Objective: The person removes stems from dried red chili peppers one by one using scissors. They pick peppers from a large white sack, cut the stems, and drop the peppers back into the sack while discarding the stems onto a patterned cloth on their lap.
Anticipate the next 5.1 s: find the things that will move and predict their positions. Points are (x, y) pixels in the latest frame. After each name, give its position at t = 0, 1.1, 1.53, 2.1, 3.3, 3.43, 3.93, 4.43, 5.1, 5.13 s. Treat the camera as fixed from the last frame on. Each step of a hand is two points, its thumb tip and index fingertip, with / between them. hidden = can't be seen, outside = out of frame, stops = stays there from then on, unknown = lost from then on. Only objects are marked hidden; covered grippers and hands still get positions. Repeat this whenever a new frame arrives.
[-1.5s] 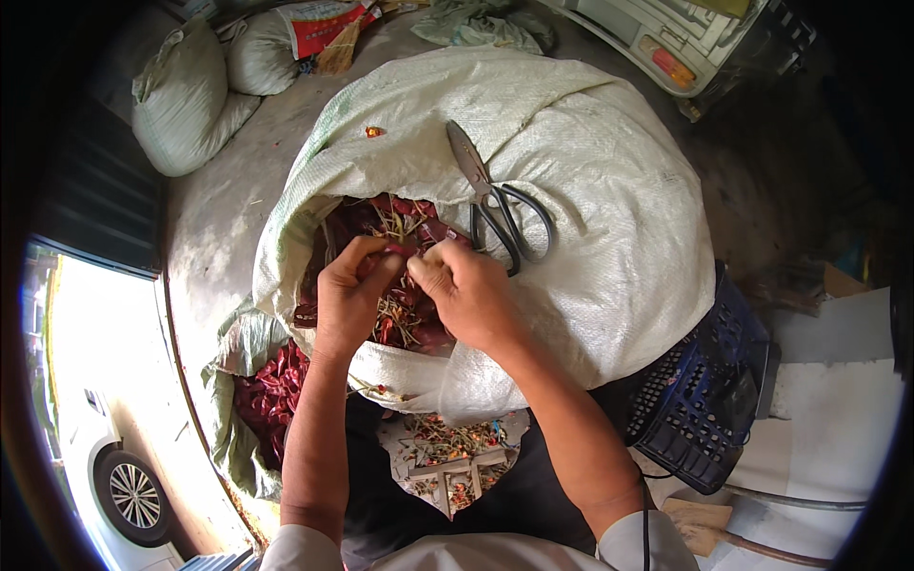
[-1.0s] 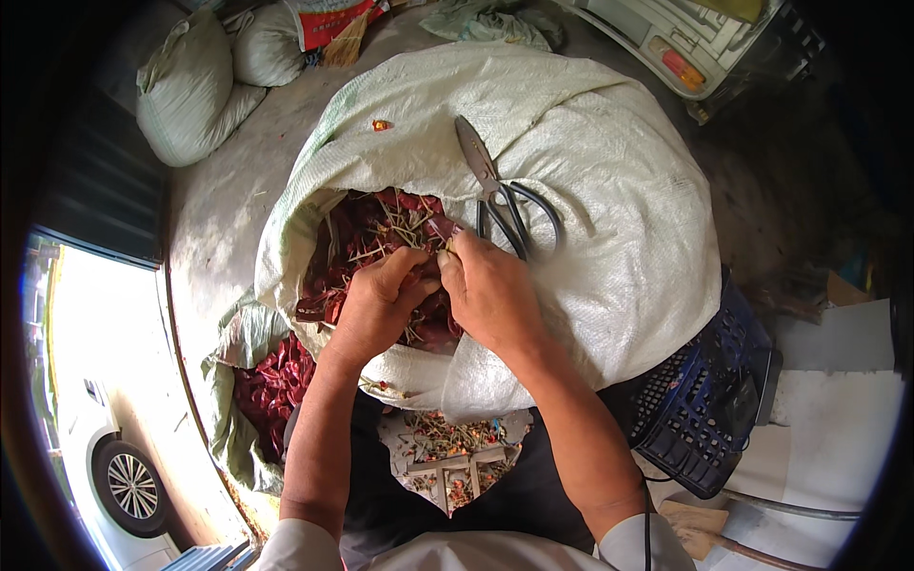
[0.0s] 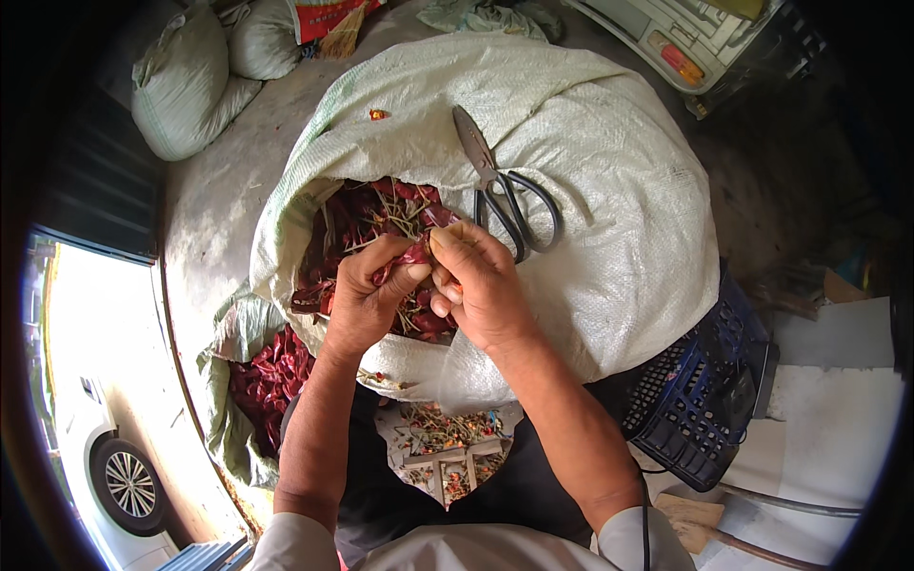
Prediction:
dried red chili pepper: hidden hidden (369, 238) (384, 247) (395, 243) (409, 247) (369, 235) hidden hidden hidden
left hand: (428, 269)/(424, 257) (356, 210)/(360, 193) (371, 243)/(376, 222) (415, 255)/(419, 227) (430, 245)/(427, 231) (427, 250)/(431, 229) (391, 225)/(394, 221) (342, 204)/(322, 197) (412, 284)/(409, 266) (412, 285)/(409, 268)
right hand: (439, 233)/(440, 254) (475, 225)/(468, 220) (435, 247)/(443, 247) (438, 228)/(446, 233) (442, 215)/(459, 233) (447, 226)/(463, 241) (505, 181)/(495, 213) (477, 211)/(471, 216) (412, 257)/(444, 276) (415, 257)/(445, 275)

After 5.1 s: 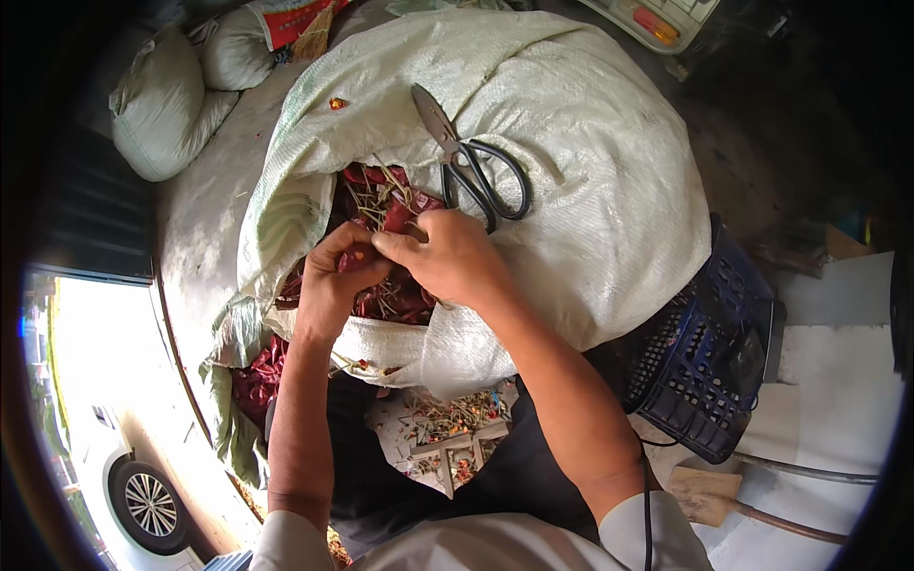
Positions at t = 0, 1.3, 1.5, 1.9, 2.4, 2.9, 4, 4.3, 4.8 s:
dried red chili pepper: (356, 256) (361, 262) (363, 258) (365, 262) (358, 289) hidden hidden hidden hidden
long pale chili stem: hidden (360, 202) (357, 209) (368, 198) (386, 199) (405, 201) (357, 403) hidden hidden
left hand: (387, 267)/(383, 250) (401, 283)/(395, 248) (393, 273)/(389, 244) (395, 271)/(388, 245) (377, 287)/(372, 280) (238, 360)/(221, 357) (306, 156)/(289, 149) (313, 211)/(318, 204) (338, 236)/(337, 230)
right hand: (386, 238)/(421, 254) (378, 250)/(388, 246) (385, 248)/(404, 250) (392, 231)/(409, 243) (445, 199)/(438, 218) (415, 239)/(419, 250) (400, 406)/(389, 392) (390, 423)/(379, 409) (388, 262)/(397, 254)

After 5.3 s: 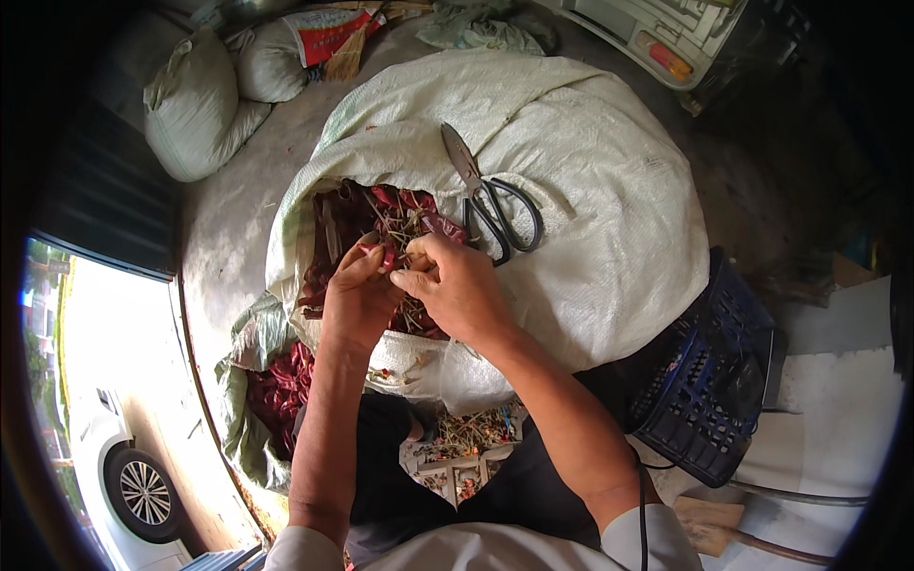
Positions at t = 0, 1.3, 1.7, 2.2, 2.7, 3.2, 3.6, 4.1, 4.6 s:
dried red chili pepper: (386, 258) (412, 278) (402, 282) (382, 254) hidden hidden hidden hidden hidden
left hand: (374, 251)/(376, 234) (421, 285)/(427, 282) (404, 284)/(420, 280) (381, 256)/(388, 242) (349, 230)/(338, 220) (359, 227)/(351, 199) (350, 226)/(346, 209) (354, 236)/(349, 221) (425, 284)/(425, 273)
right hand: (399, 273)/(414, 262) (423, 264)/(436, 268) (477, 216)/(467, 235) (462, 241)/(470, 235) (453, 250)/(464, 249) (446, 263)/(454, 259) (438, 262)/(447, 260) (434, 266)/(443, 264) (431, 242)/(429, 268)

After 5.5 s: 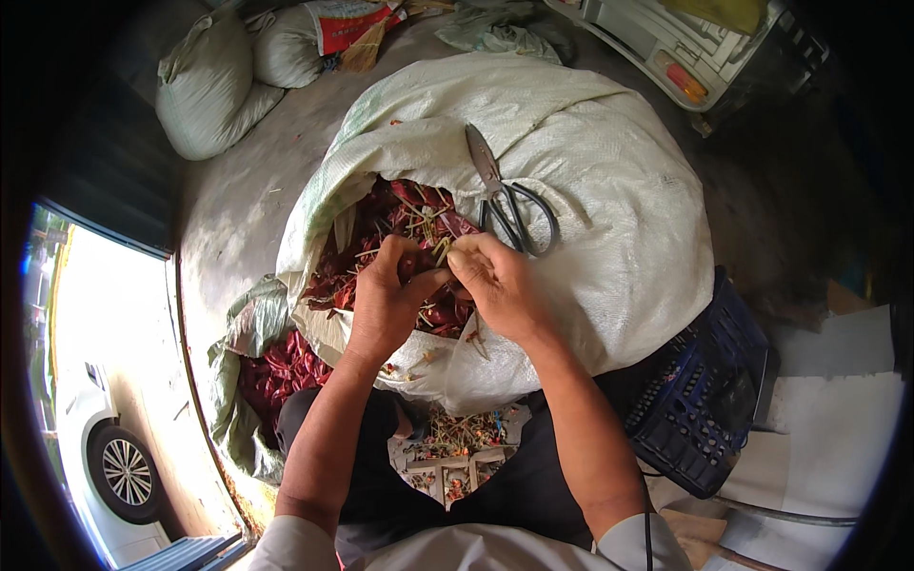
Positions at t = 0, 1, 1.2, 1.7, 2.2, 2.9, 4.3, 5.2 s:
dried red chili pepper: (411, 266) (454, 273) (448, 266) hidden hidden hidden hidden hidden
left hand: (442, 276)/(419, 259) (455, 288)/(450, 269) (458, 273)/(457, 264) (359, 223)/(362, 226) (342, 262)/(330, 259) (420, 258)/(431, 246) (401, 254)/(387, 253) (400, 256)/(406, 242)
right hand: (454, 258)/(455, 252) (465, 266)/(475, 266) (473, 244)/(470, 253) (540, 205)/(523, 213) (492, 231)/(481, 238) (431, 268)/(449, 280) (510, 219)/(497, 222) (462, 254)/(468, 257)

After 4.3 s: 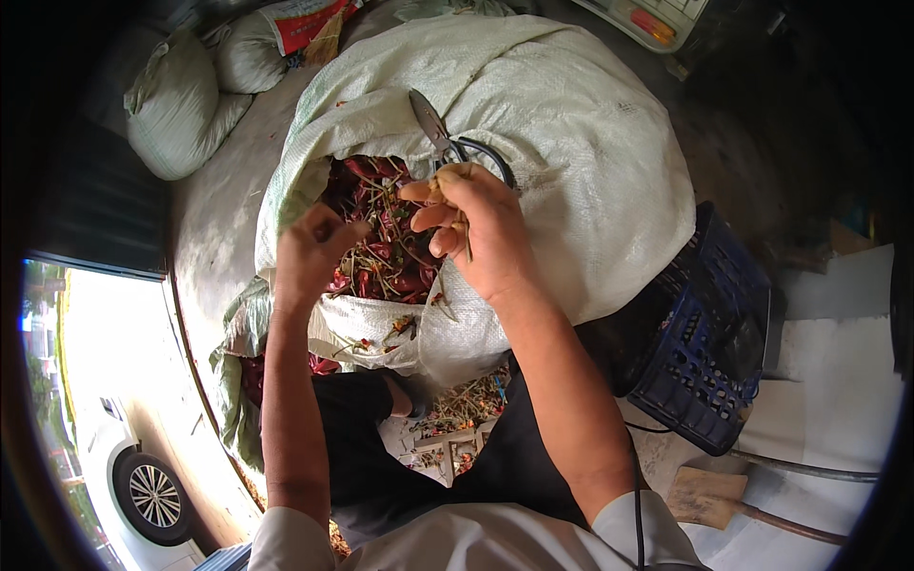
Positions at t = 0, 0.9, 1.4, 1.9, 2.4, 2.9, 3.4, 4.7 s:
black-handled metal scissors: (447, 147) (447, 147) (447, 147) (447, 147) (447, 147) (443, 143) (440, 164) (381, 234)
dried red chili pepper: hidden (352, 219) (353, 214) (369, 222) (354, 219) (353, 202) (343, 199) (334, 224)
left hand: (359, 229)/(348, 231) (359, 231)/(363, 216) (352, 215)/(357, 206) (358, 219)/(363, 212) (334, 206)/(349, 208) (342, 202)/(351, 188) (330, 192)/(340, 187) (325, 207)/(333, 201)
right hand: (452, 172)/(440, 178) (415, 217)/(423, 220) (377, 238)/(395, 223) (381, 233)/(391, 237) (405, 222)/(413, 222) (467, 186)/(470, 140) (414, 197)/(428, 163) (389, 298)/(403, 216)

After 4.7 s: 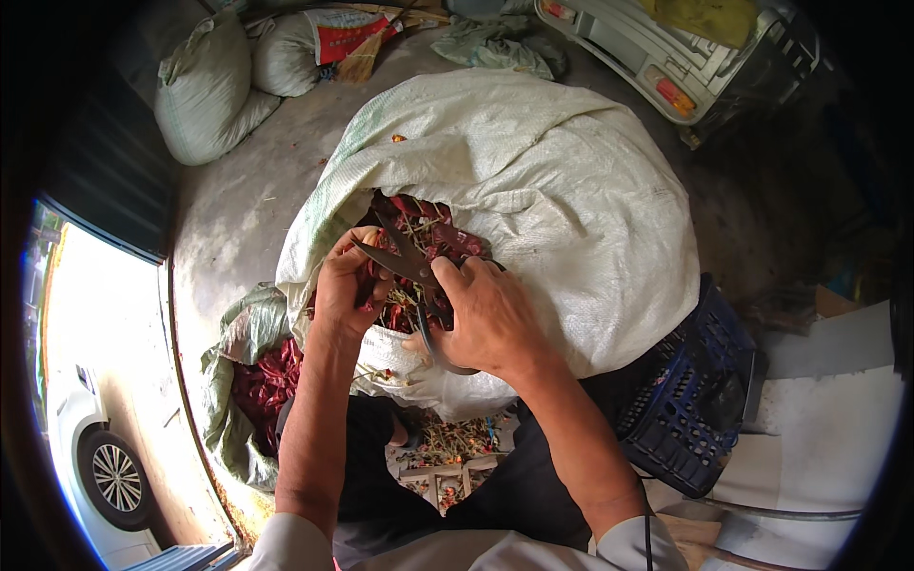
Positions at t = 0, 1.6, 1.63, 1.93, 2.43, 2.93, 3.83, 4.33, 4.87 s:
black-handled metal scissors: (421, 273) (424, 265) (436, 254) (539, 177) (508, 198) stops
dried red chili pepper: (374, 254) (389, 246) (386, 239) hidden hidden hidden hidden hidden hidden
dried red chili pepper: (456, 240) (456, 240) (456, 240) (456, 240) (447, 232) (414, 249) hidden hidden hidden
left hand: (368, 236)/(376, 232) (368, 222)/(379, 233) (364, 217)/(376, 229) (334, 224)/(330, 240) (372, 232)/(367, 246) (406, 248)/(416, 251) (426, 270)/(426, 263) (240, 338)/(242, 324) (256, 355)/(243, 343)
right hand: (421, 334)/(445, 260) (425, 293)/(451, 264) (427, 285)/(456, 258) (536, 216)/(545, 188) (449, 242)/(461, 227) (437, 279)/(426, 273) (445, 268)/(456, 278) (417, 305)/(431, 305) (406, 368)/(414, 362)

